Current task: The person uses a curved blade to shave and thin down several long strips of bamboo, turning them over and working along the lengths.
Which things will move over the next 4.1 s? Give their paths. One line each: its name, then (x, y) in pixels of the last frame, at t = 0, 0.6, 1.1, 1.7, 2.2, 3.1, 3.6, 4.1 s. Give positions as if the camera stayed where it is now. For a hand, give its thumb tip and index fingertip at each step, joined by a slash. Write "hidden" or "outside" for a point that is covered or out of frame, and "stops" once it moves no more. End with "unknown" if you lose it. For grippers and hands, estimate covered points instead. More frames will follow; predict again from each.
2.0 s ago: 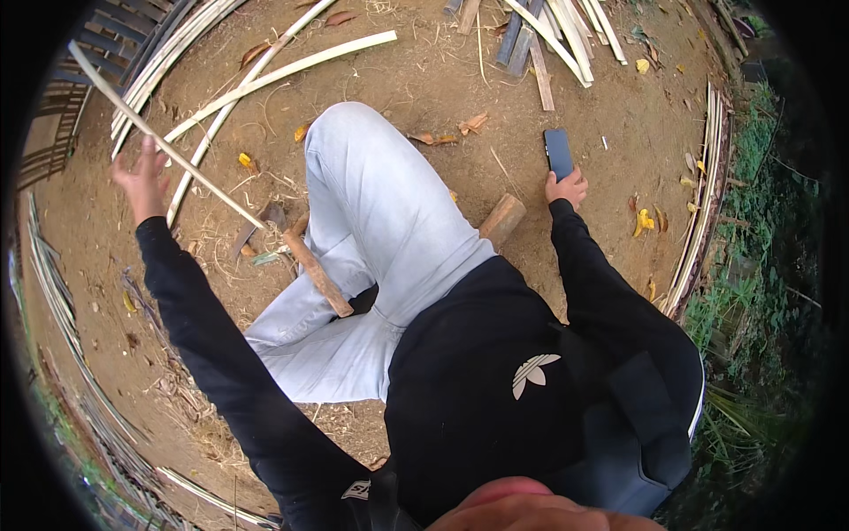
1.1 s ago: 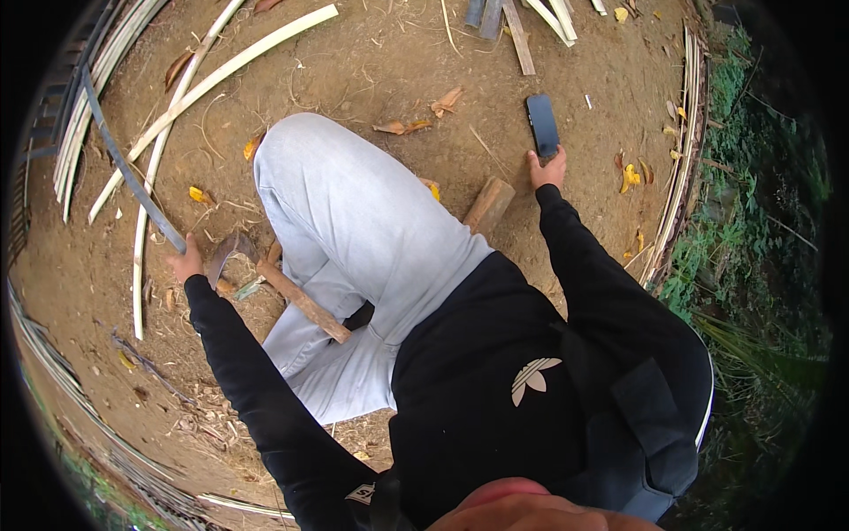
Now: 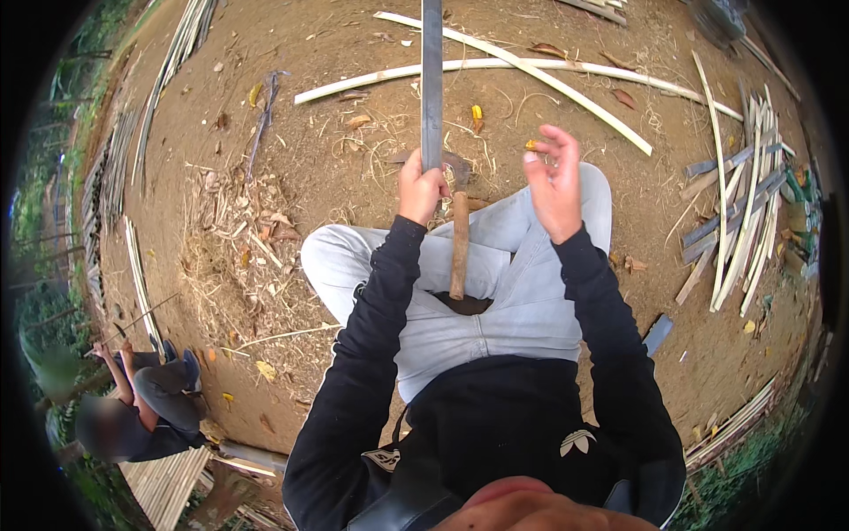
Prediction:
bamboo strip with dark outer skin: (431, 80) (335, 68) (196, 59) (238, 35) (243, 106) (235, 162) (225, 193) (220, 215)
curved sickle with wooden handle: (460, 208) (460, 208) (471, 202) (502, 168) (424, 217) (410, 225) (417, 222) (418, 217)
left hand: (437, 176)/(440, 164) (284, 154)/(285, 111) (196, 70)/(234, 59) (290, 40)/(305, 47) (251, 96)/(308, 92) (245, 142)/(273, 148) (252, 168)/(262, 167) (247, 196)/(254, 194)
right hand: (528, 158)/(548, 129) (400, 148)/(395, 151) (453, 212)/(468, 197) (496, 176)/(487, 169) (430, 237)/(431, 232) (417, 247)/(420, 236) (426, 239)/(428, 232) (425, 236)/(426, 239)

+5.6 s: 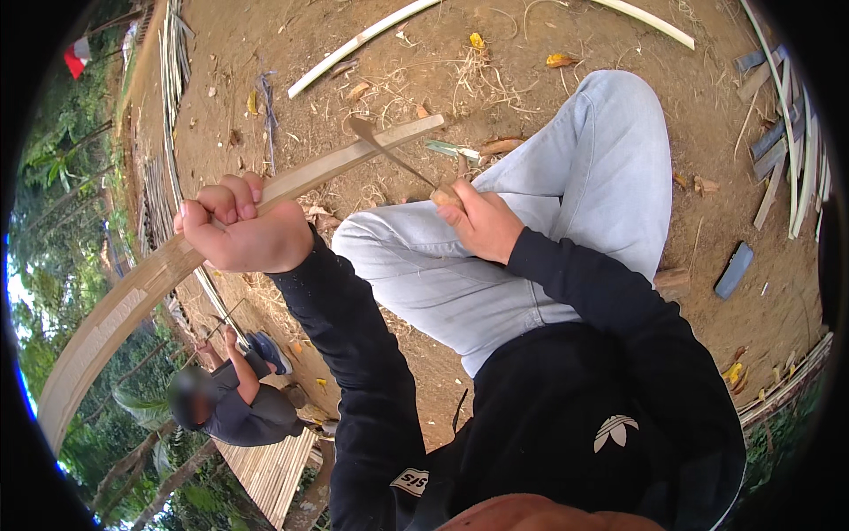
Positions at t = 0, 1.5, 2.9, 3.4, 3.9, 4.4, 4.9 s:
bamboo strip with dark outer skin: (172, 262) (179, 269) (174, 234) (164, 168) (301, 135) (314, 137) (273, 141)
curved sickle with wooden handle: (434, 187) (419, 208) (442, 174) (452, 166) (456, 159) (463, 171) (456, 162)
left hand: (181, 205)/(215, 215) (172, 234)/(211, 229) (177, 191)/(206, 197) (170, 132)/(194, 141) (158, 105)/(184, 111) (166, 76)/(193, 86) (155, 115)/(180, 120)
right hand: (443, 199)/(462, 192) (431, 229)/(445, 214) (446, 185)/(464, 182) (452, 179)/(467, 176) (455, 176)/(467, 171) (458, 176)/(470, 175) (465, 159)/(471, 169)

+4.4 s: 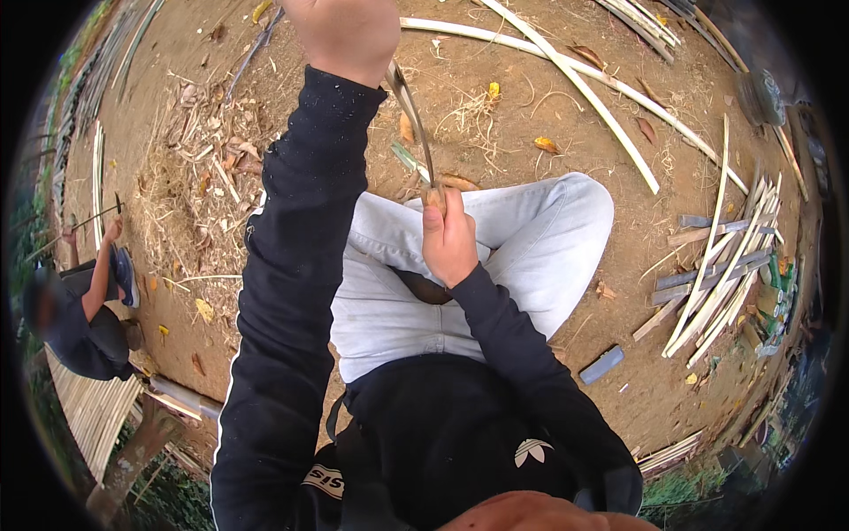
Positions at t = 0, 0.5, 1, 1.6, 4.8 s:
bamboo strip with dark outer skin: (395, 82) (349, 54) (385, 68) (383, 79) hidden
curved sickle with wooden handle: (432, 190) (432, 179) (433, 183) (431, 189) (449, 204)
right hand: (430, 192)/(433, 196) (447, 182)/(438, 191) (427, 196)/(432, 197) (420, 205)/(425, 208) (444, 218)/(444, 225)

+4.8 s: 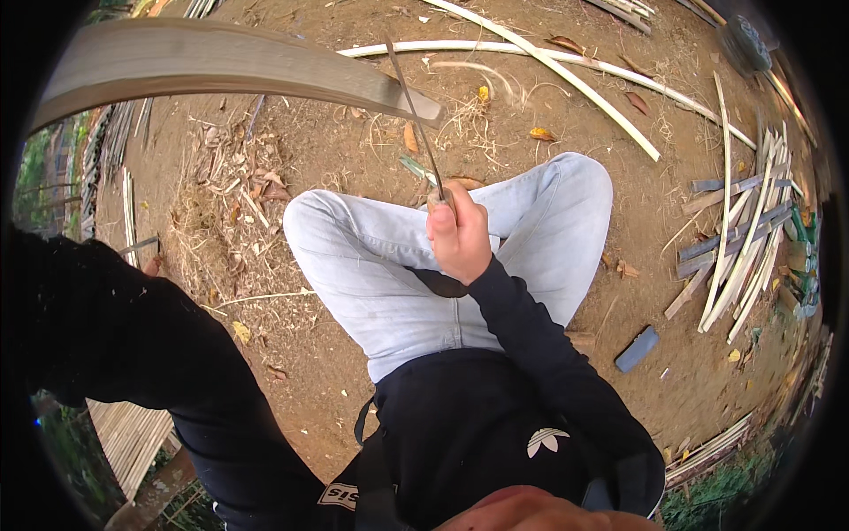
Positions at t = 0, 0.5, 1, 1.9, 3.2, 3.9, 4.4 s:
bamboo strip with dark outer skin: hidden hidden hidden outside (142, 118) (145, 214) (143, 219)
curved sickle with wooden handle: (439, 189) (423, 200) (470, 191) (506, 178) (422, 203) (395, 225) (399, 208)
right hand: (433, 199)/(440, 211) (422, 206)/(432, 212) (477, 198)/(457, 208) (517, 182)/(492, 188) (460, 217)/(422, 250) (446, 234)/(424, 268) (447, 212)/(424, 257)

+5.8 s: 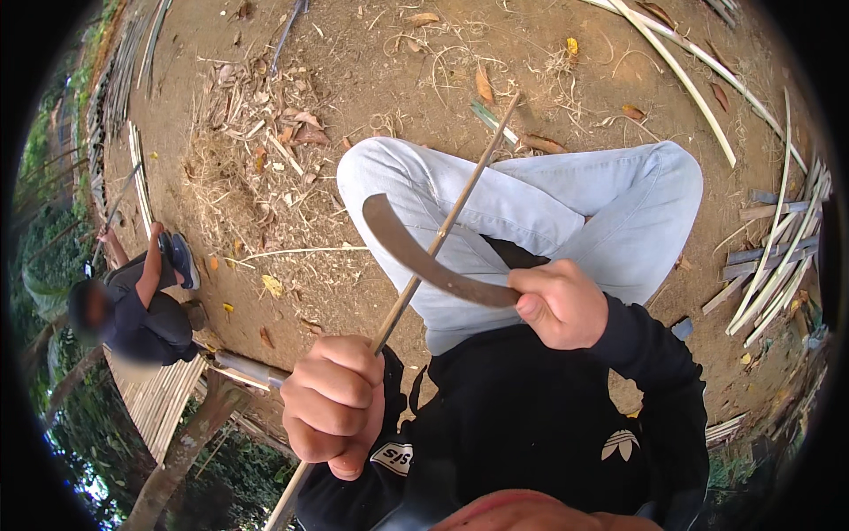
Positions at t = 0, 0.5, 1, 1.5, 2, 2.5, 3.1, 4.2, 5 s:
bamboo strip with dark outer skin: (387, 329) (392, 313) (404, 306) (377, 294) (353, 288) (346, 277) (299, 429) (334, 482) (378, 462)
curved sickle with wooden handle: (478, 291) (493, 274) (506, 230) (501, 201) (497, 189) (511, 164) (563, 161) (628, 175) (601, 179)
left hand: (344, 471)/(344, 428) (335, 492)/(340, 437) (342, 518)/(342, 449) (293, 486)/(303, 428) (251, 457)/(275, 409) (231, 433)/(260, 397) outside outside outside
right hand: (513, 296)/(530, 299) (526, 290)/(532, 296) (531, 271)/(529, 278) (519, 223)/(520, 243) (513, 209)/(510, 226) (519, 175)/(523, 203) (561, 206)/(558, 218) (579, 178)/(580, 165) (567, 181)/(568, 185)

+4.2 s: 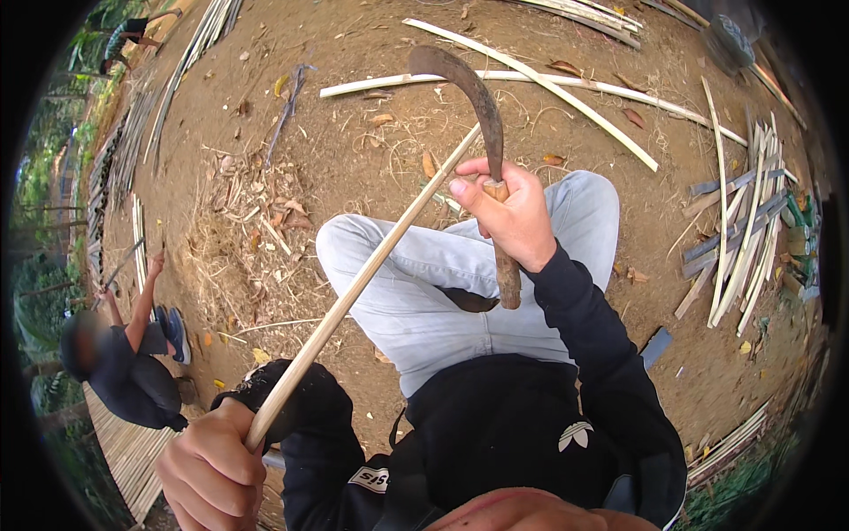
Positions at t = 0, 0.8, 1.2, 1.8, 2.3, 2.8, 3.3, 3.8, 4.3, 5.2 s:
bamboo strip with dark outer skin: (285, 385) (324, 385) (268, 337) (220, 104) (357, 93) (363, 59) (350, 57) outside outside outside
curved sickle with wooden handle: (495, 179) (488, 194) (507, 188) (633, 216) (607, 213) (608, 216) (604, 215) stops
left hand: outside/(239, 513) outside/(263, 492) (177, 471)/(177, 430) (170, 114)/(217, 74) outside outside outside outside outside outside
right hand: (456, 189)/(463, 185) (462, 201)/(467, 207) (487, 185)/(497, 191) (639, 189)/(631, 200) (609, 194)/(602, 200) (608, 193)/(601, 201) (606, 193)/(599, 200) stops

